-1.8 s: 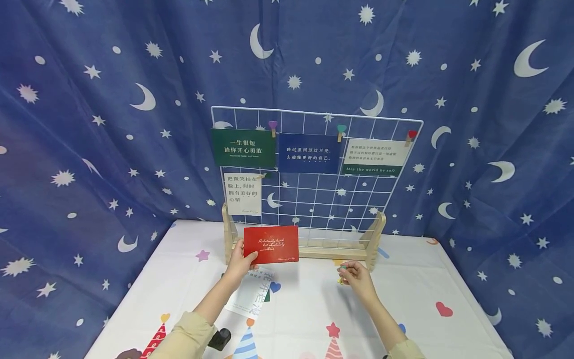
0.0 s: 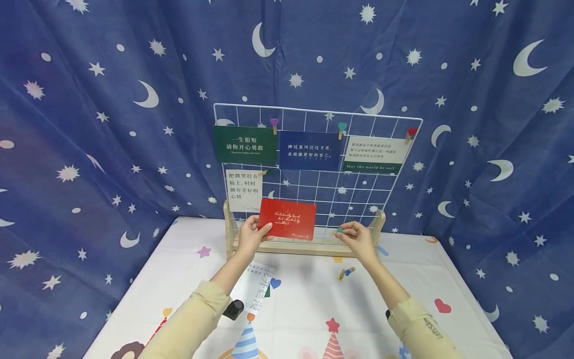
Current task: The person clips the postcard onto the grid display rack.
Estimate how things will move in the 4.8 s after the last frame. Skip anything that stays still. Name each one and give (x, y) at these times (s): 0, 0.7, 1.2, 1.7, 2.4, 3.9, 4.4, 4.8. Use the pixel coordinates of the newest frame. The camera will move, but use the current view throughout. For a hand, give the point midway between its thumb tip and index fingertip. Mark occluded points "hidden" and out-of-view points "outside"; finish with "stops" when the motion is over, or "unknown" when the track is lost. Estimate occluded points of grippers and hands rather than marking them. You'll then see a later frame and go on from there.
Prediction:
red postcard: (287, 219) (289, 209) (292, 203) (293, 201) (292, 196) stops
wooden clip with green heart: (337, 232) (333, 219) (331, 207) (331, 194) (325, 181) stops
left hand: (268, 222) (271, 213) (275, 206) (275, 203) (275, 199) (277, 195) (274, 199) (272, 206)
right hand: (337, 232) (336, 220) (334, 206) (334, 193) (328, 179) (325, 176) (325, 177) (329, 178)

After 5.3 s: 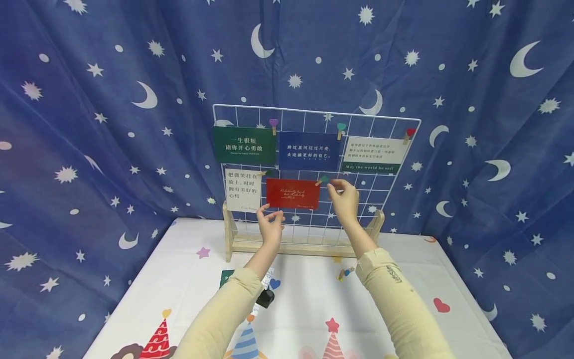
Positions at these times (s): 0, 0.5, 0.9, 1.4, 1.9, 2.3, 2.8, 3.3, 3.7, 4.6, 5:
white postcard with blue calligraphy: (261, 289) (261, 289) (261, 289) (261, 289) (261, 289) (261, 289) (261, 289) (261, 289) (261, 289) (252, 282) (254, 280)
left hand: (274, 208) (274, 211) (275, 215) (273, 220) (264, 230) (258, 239) (251, 253) (248, 266) (250, 278) (247, 289) (248, 286)
right hand: (329, 183) (329, 194) (331, 200) (332, 211) (337, 225) (339, 234) (342, 244) (346, 252) (346, 259) (345, 265) (345, 266)

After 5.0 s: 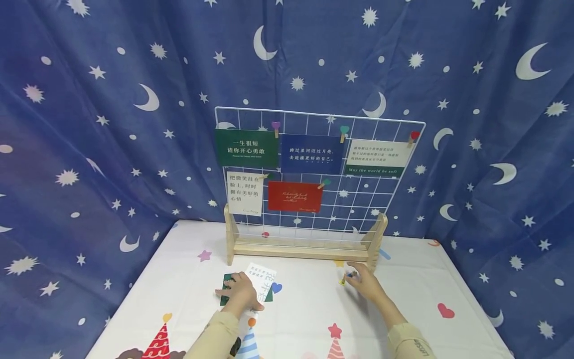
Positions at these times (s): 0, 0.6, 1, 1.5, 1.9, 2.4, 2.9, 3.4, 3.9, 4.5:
white postcard with blue calligraphy: (256, 286) (258, 283) (256, 284) (257, 281) (260, 281) (265, 285) (266, 293) stops
right hand: (347, 270) (348, 270) (347, 271) (350, 276) (351, 276) (353, 270) (355, 274) (352, 272) (350, 276) (354, 279)

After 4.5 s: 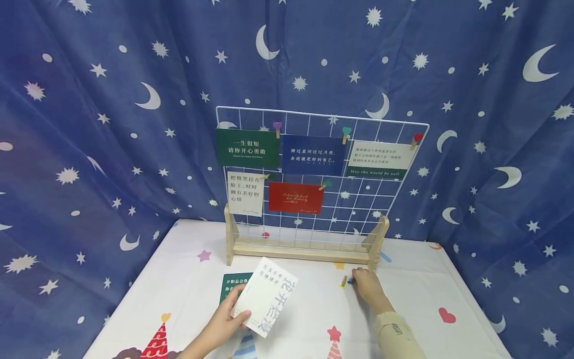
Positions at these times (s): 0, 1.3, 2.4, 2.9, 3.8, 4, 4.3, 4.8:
white postcard with blue calligraphy: (265, 296) (270, 286) (279, 278) (305, 264) (331, 236) (332, 234) (334, 228) (350, 224)
wooden clip with blue heart: (352, 281) (357, 271) (349, 277) (349, 271) (363, 257) (364, 258) (368, 253) (378, 224)
left hand: (251, 297) (256, 288) (265, 281) (290, 268) (316, 241) (318, 239) (321, 235) (333, 230)
right hand: (354, 281) (354, 273) (347, 276) (345, 271) (361, 257) (362, 258) (366, 252) (380, 226)

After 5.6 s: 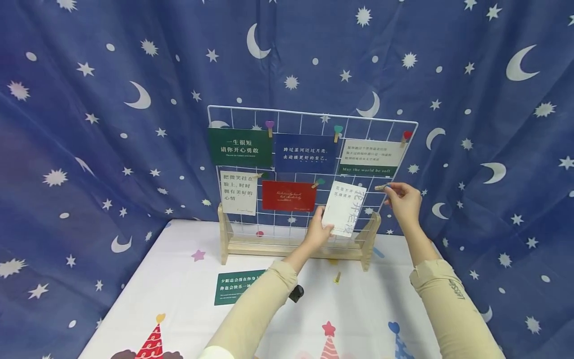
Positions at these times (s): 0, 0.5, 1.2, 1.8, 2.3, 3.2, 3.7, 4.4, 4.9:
white postcard with blue calligraphy: (343, 208) (348, 203) (347, 201) (349, 202) (349, 205) (351, 202) stops
left hand: (331, 218) (334, 212) (336, 211) (333, 210) (334, 211) (335, 210) (336, 211) (330, 225) (322, 234)

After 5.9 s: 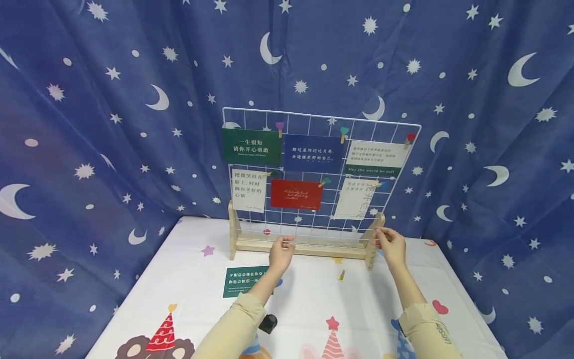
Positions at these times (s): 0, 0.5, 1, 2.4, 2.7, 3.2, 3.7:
left hand: (293, 243) (262, 254) (245, 261) (240, 274) stops
right hand: (375, 229) (365, 249) (365, 261) (349, 270) stops

